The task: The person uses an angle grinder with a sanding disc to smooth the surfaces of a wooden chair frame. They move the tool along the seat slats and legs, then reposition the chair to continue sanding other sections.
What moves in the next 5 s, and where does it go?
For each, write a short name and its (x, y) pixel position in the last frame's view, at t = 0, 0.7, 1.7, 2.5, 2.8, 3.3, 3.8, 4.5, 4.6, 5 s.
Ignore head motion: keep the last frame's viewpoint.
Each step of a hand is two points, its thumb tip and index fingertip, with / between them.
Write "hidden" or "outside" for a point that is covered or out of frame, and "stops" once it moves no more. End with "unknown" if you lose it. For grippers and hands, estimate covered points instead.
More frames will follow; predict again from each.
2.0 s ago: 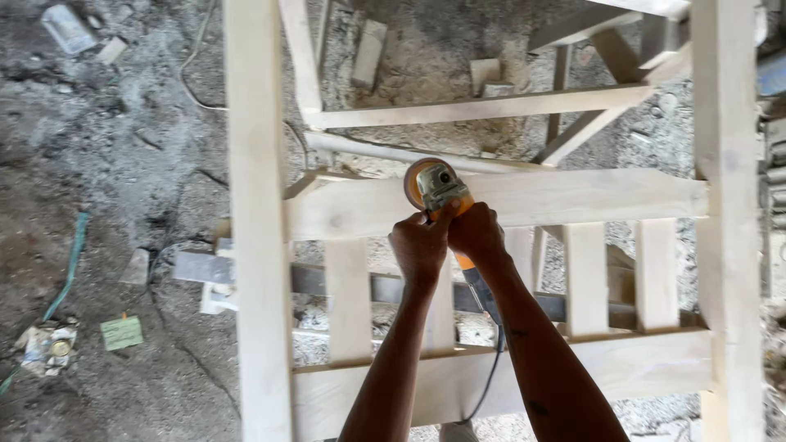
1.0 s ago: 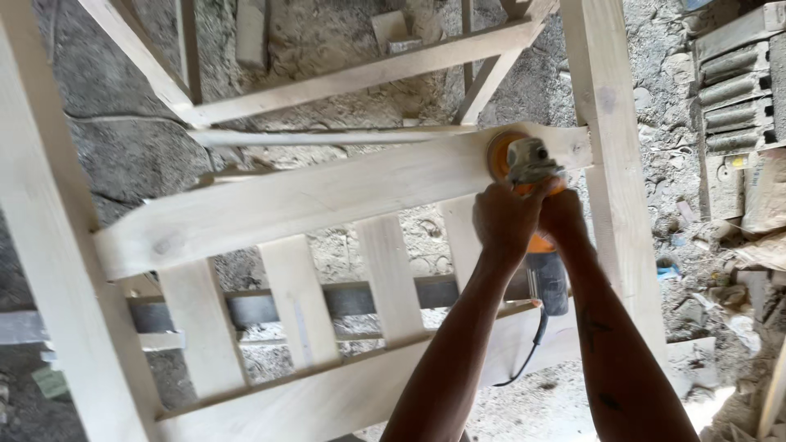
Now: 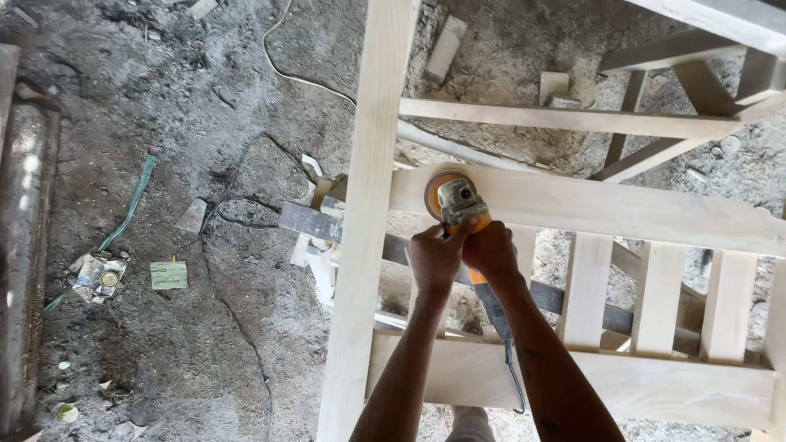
orange angle grinder: (465, 215) (520, 228) (632, 234) (685, 255) (710, 258) (718, 239) (687, 227) (716, 255) (722, 258) (726, 259)
black power cord: (517, 386) (540, 382) (644, 388) (696, 397) (710, 404) (720, 402) (721, 403) (722, 405) stops
left hand: (472, 218)/(456, 231) (537, 233)/(516, 242) (669, 243)/(635, 250) (726, 260)/(683, 262) (753, 263)/(702, 272) (756, 240)/(703, 257) (717, 228)/(673, 246) (765, 260)/(714, 268) (769, 267)/(719, 272) (766, 268)/(714, 272)
right hand: (454, 229)/(472, 241) (504, 243)/(520, 253) (607, 248)/(613, 259) (659, 265)/(663, 278) (686, 265)/(693, 283) (698, 244)/(701, 262) (668, 235)/(667, 252) (693, 262)/(694, 280) (693, 268)/(694, 285) (702, 266)/(700, 286)

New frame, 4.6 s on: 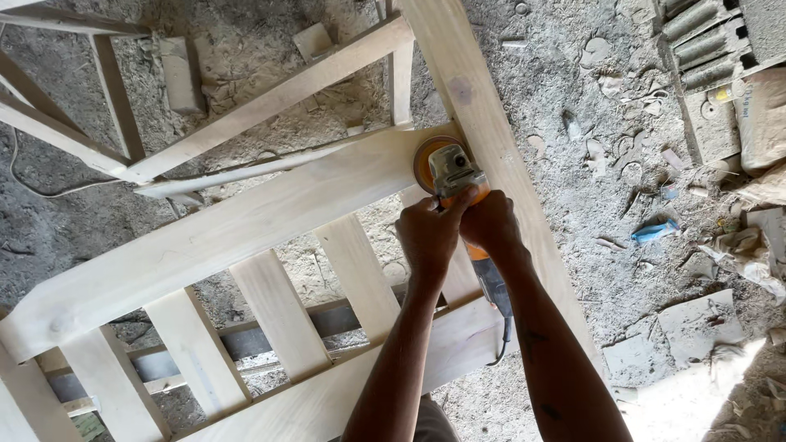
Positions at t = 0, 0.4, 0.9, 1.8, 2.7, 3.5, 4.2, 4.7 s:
orange angle grinder: (461, 185) (459, 188) (438, 188) (424, 179) (439, 164) (399, 157) (331, 212) (336, 218)
black power cord: (501, 352) (502, 357) (498, 359) (485, 358) (482, 339) (438, 359) (398, 390) (401, 393)
left hand: (472, 190)/(452, 209) (470, 192)/(447, 212) (448, 194)/(429, 213) (434, 181)/(416, 206) (446, 172)/(423, 198) (396, 157)/(384, 188) (314, 232)/(320, 241) (386, 292)/(382, 268)
right hand: (451, 204)/(474, 214) (449, 203)/(471, 217) (431, 200)/(456, 212) (421, 193)/(440, 203) (428, 184)/(452, 196) (395, 183)/(425, 182) (333, 233)/(365, 229) (328, 249)/(355, 238)

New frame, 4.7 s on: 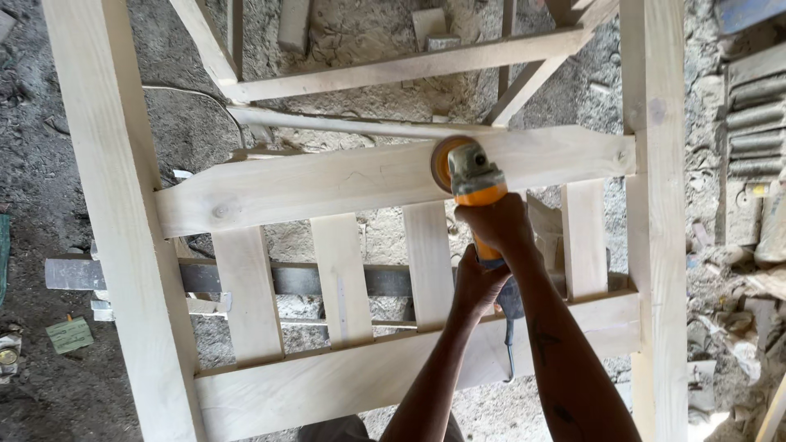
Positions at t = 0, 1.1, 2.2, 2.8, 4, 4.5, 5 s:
orange angle grinder: (479, 188) (505, 192) (488, 188) (484, 190) (285, 215) (337, 205) (288, 232)
black power cord: (511, 362) (510, 370) (507, 367) (500, 368) (371, 385) (383, 380) (358, 405)
left hand: (523, 266)/(505, 246) (544, 260)/(530, 253) (525, 255)/(517, 250) (522, 254)/(516, 250) (341, 267)/(347, 265) (382, 264)/(383, 256) (345, 283)/(349, 274)
right hand: (463, 214)/(484, 212) (483, 212)/(512, 209) (468, 211)/(493, 210) (464, 211)/(490, 210) (265, 245)/(300, 232) (315, 230)/(350, 220) (262, 262)/(298, 247)

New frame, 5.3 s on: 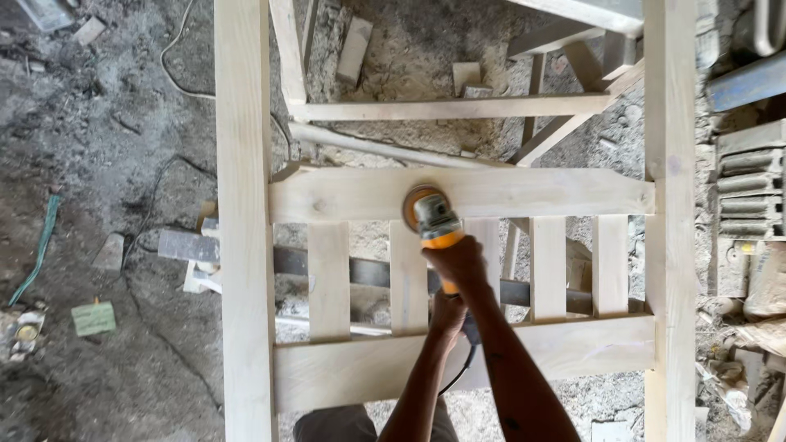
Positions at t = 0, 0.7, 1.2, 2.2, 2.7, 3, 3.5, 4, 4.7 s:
orange angle grinder: (442, 236) (517, 224) (371, 229) (550, 230) (585, 224) (591, 219) (574, 198) (500, 181) (474, 175)
black power cord: (461, 372) (505, 366) (528, 364) (572, 359) (593, 357) (591, 355) (588, 351) (545, 339) (506, 333)
left hand: (481, 280)/(476, 276) (545, 284)/(532, 281) (414, 273)/(412, 275) (578, 279)/(566, 274) (609, 276)/(597, 278) (617, 269)/(602, 272) (601, 245)/(589, 249) (529, 230)/(526, 231) (508, 230)/(498, 233)
right hand: (426, 248)/(448, 244) (498, 238)/(517, 238) (358, 247)/(382, 237) (543, 243)/(558, 240) (575, 238)/(585, 238) (577, 234)/(588, 234) (562, 207)/(574, 207) (489, 196)/(505, 190) (460, 193)/(481, 193)

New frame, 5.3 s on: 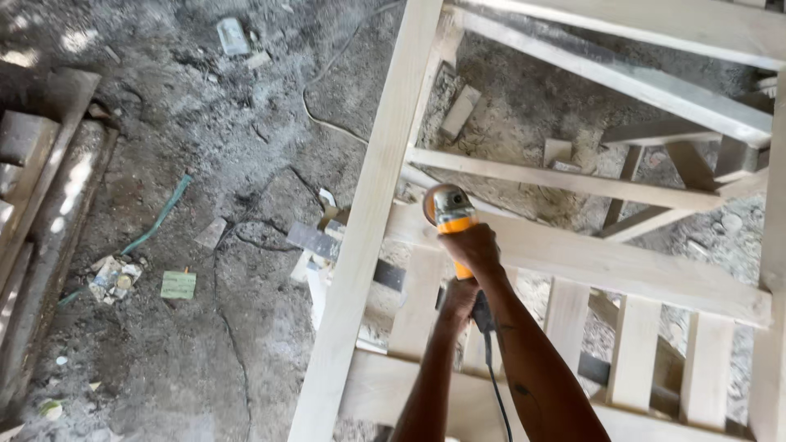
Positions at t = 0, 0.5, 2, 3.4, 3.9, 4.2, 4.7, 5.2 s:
orange angle grinder: (457, 227) (507, 386) outside outside outside (771, 309) (534, 331) (445, 322)
black power cord: (500, 403) hidden outside outside outside outside (657, 441) (584, 352)
left hand: (490, 274)/(487, 273) outside/(508, 441) outside outside outside outside (570, 399)/(564, 390) (512, 316)/(495, 311)
right hand: (440, 237)/(465, 236) (487, 401)/(497, 383) outside outside outside (778, 322)/(746, 314) (541, 358)/(538, 343) (454, 343)/(457, 318)

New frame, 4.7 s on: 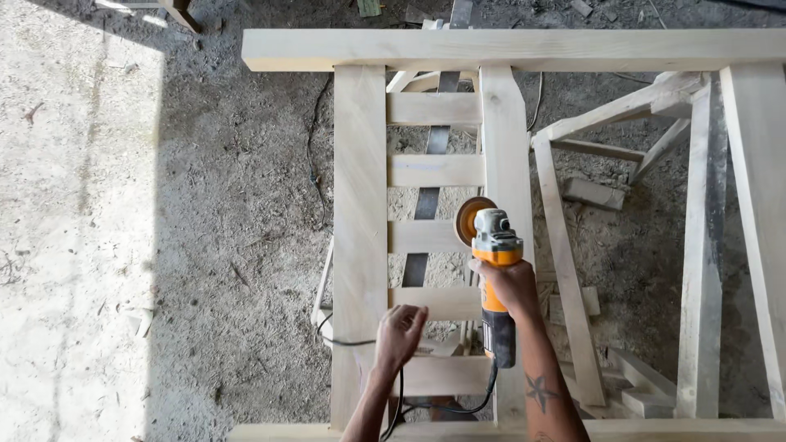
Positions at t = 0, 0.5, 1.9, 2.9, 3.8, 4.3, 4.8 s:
orange angle grinder: (497, 257) (463, 197) (483, 232) (523, 313) (488, 325) (482, 321) (472, 309)
black power cord: (399, 395) (461, 324) (412, 397) (409, 409) (455, 439) (471, 427) (473, 406)
left hand: (424, 310)/(418, 313) (486, 251)/(475, 245) (509, 280)/(499, 271) (527, 400)/(518, 368) (448, 345)/(446, 358) (482, 327)/(462, 326) (473, 316)/(464, 324)
right hand: (475, 265)/(479, 267) (445, 207)/(463, 212) (463, 237)/(479, 239) (502, 318)/(502, 307) (473, 333)/(485, 333) (469, 328)/(486, 332) (466, 319)/(479, 324)

